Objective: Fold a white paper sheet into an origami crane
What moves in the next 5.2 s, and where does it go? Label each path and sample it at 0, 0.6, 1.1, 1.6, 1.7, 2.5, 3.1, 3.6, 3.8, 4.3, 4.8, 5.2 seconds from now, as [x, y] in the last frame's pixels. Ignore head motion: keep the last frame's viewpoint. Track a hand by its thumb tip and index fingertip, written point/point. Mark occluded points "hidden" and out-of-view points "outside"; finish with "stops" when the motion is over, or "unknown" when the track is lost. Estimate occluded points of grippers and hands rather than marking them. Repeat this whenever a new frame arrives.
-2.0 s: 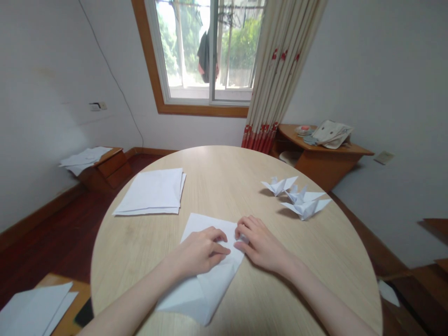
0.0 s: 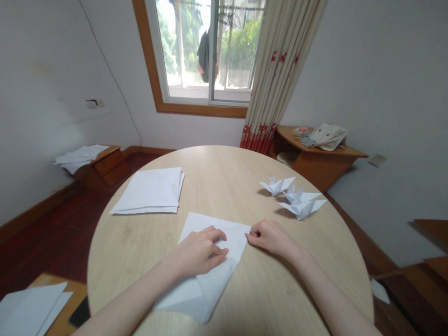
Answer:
white origami paper sheet: [203, 263] [202, 263] [203, 263] [204, 256] [204, 255] [206, 255] [210, 257] [210, 248] [211, 246] [217, 235] [223, 222] [222, 220]
left hand: [225, 257]/[227, 259] [230, 267]/[227, 260] [230, 268]/[229, 259] [225, 259]/[229, 250] [225, 256]/[228, 248] [213, 230]/[229, 226] [227, 254]/[231, 229] [240, 271]/[233, 223] [238, 271]/[233, 223] [231, 258]/[230, 224] [211, 237]/[223, 223] [208, 229]/[216, 227]
right hand: [248, 234]/[260, 245] [252, 227]/[266, 236] [253, 225]/[265, 237] [238, 232]/[237, 234] [236, 234]/[234, 234] [238, 231]/[233, 233] [240, 235]/[234, 234] [239, 235]/[227, 225] [239, 236]/[226, 225] [245, 236]/[237, 225] [244, 236]/[238, 228] [240, 243]/[234, 241]

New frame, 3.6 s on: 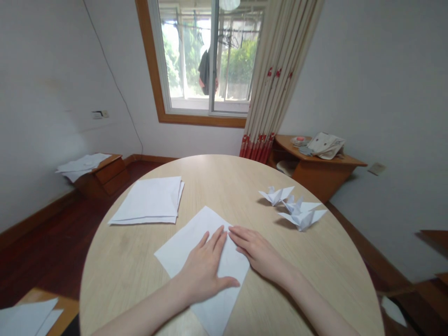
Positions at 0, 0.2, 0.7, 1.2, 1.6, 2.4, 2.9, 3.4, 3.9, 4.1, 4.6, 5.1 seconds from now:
white origami paper sheet: [209, 261] [210, 259] [216, 247] [222, 233] [221, 231] [227, 234] [230, 234] [232, 232] [231, 230] [231, 228] stops
left hand: [239, 287]/[232, 234] [238, 286]/[232, 234] [230, 272]/[229, 235] [210, 249]/[222, 234] [207, 241]/[215, 239] [213, 246]/[219, 235] [209, 240]/[216, 238] [229, 278]/[221, 262] [223, 256]/[222, 260] [221, 250]/[220, 256] [217, 247]/[218, 253] [216, 246]/[214, 252]
right hand: [239, 247]/[226, 236] [239, 248]/[226, 236] [245, 248]/[237, 237] [244, 248]/[237, 239] [239, 255]/[233, 253] [240, 269]/[223, 258] [238, 279]/[221, 257] [237, 272]/[226, 266] [237, 275]/[228, 256] [244, 263]/[237, 258] [251, 244]/[251, 251] [245, 235]/[245, 212]

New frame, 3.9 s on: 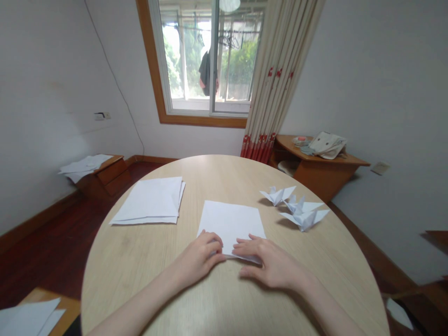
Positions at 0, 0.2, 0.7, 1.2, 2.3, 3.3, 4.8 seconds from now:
white origami paper sheet: [232, 230] [232, 228] [232, 228] [229, 228] [226, 233] [225, 239] [223, 241]
left hand: [224, 256]/[223, 260] [222, 250]/[221, 256] [219, 247]/[219, 254] [217, 246]/[215, 252] [222, 256]/[219, 259] [224, 272]/[234, 258] [231, 283]/[235, 256]
right hand: [238, 275]/[230, 256] [245, 263]/[238, 258] [252, 244]/[252, 251] [247, 235]/[247, 211] [233, 243]/[230, 233] [239, 244]/[234, 241] [236, 242]/[233, 241]

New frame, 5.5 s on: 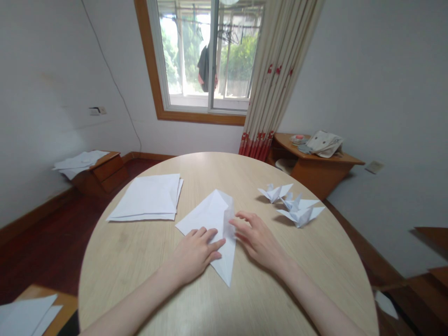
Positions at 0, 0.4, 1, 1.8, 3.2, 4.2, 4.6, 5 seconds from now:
white origami paper sheet: [214, 231] [214, 230] [214, 231] [213, 230] [213, 229] [214, 230] [220, 229] [221, 225]
left hand: [222, 254]/[226, 242] [219, 258]/[226, 241] [218, 255]/[226, 241] [217, 253]/[226, 241] [217, 253]/[225, 241] [222, 255]/[228, 246] [228, 268]/[228, 237] [233, 296]/[231, 243]
right hand: [241, 232]/[229, 223] [237, 234]/[242, 239] [237, 240]/[241, 247] [239, 260]/[240, 268] [237, 284]/[244, 283] [245, 236]/[225, 227] [237, 234]/[233, 235] [239, 232]/[239, 236]

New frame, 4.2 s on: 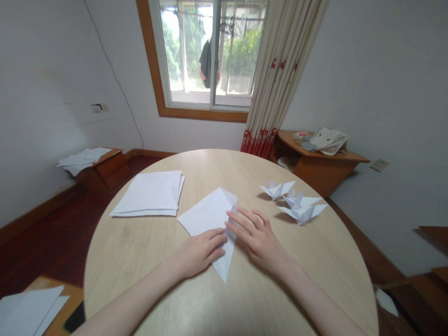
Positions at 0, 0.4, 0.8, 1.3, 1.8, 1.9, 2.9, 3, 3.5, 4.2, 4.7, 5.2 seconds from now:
white origami paper sheet: [215, 227] [220, 225] [222, 221] [219, 223] [214, 234] [213, 235] [201, 268] [201, 269] stops
left hand: [223, 250]/[229, 242] [228, 263]/[229, 234] [233, 291]/[232, 239] [222, 242]/[225, 235] [219, 238]/[227, 232] [217, 238]/[228, 236] [217, 260]/[227, 264] [219, 263]/[227, 266] [222, 270]/[230, 263] [221, 269]/[228, 261] [222, 266]/[227, 264] [222, 266]/[225, 265]
right hand: [245, 233]/[225, 224] [238, 231]/[233, 231] [240, 228]/[240, 233] [239, 229]/[241, 236] [240, 234]/[238, 238] [240, 235]/[236, 239] [237, 252]/[234, 257] [236, 253]/[233, 258] [234, 254]/[234, 256] [231, 249]/[233, 253] [235, 253]/[250, 261] [235, 263]/[246, 272]

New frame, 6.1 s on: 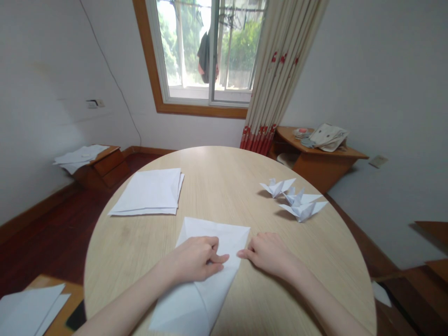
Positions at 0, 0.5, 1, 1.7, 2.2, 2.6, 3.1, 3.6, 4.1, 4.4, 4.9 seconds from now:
white origami paper sheet: [201, 273] [200, 274] [200, 274] [200, 274] [202, 271] [202, 270] [205, 272] [206, 258] [209, 252] [212, 253] [216, 241]
left hand: [222, 267]/[225, 264] [222, 266]/[226, 264] [222, 267]/[225, 266] [222, 266]/[227, 263] [222, 265]/[229, 261] [225, 255]/[231, 246] [219, 238]/[225, 231] [224, 254]/[227, 236] [233, 275]/[229, 232] [233, 279]/[233, 229] [227, 263]/[225, 224]
right hand: [238, 251]/[253, 259] [242, 234]/[260, 247] [246, 224]/[259, 240] [248, 222]/[256, 232] [247, 222]/[250, 227] [238, 233]/[234, 236] [238, 231]/[235, 235] [238, 230]/[236, 235] [239, 233]/[236, 237] [239, 233]/[233, 232] [243, 233]/[236, 228]

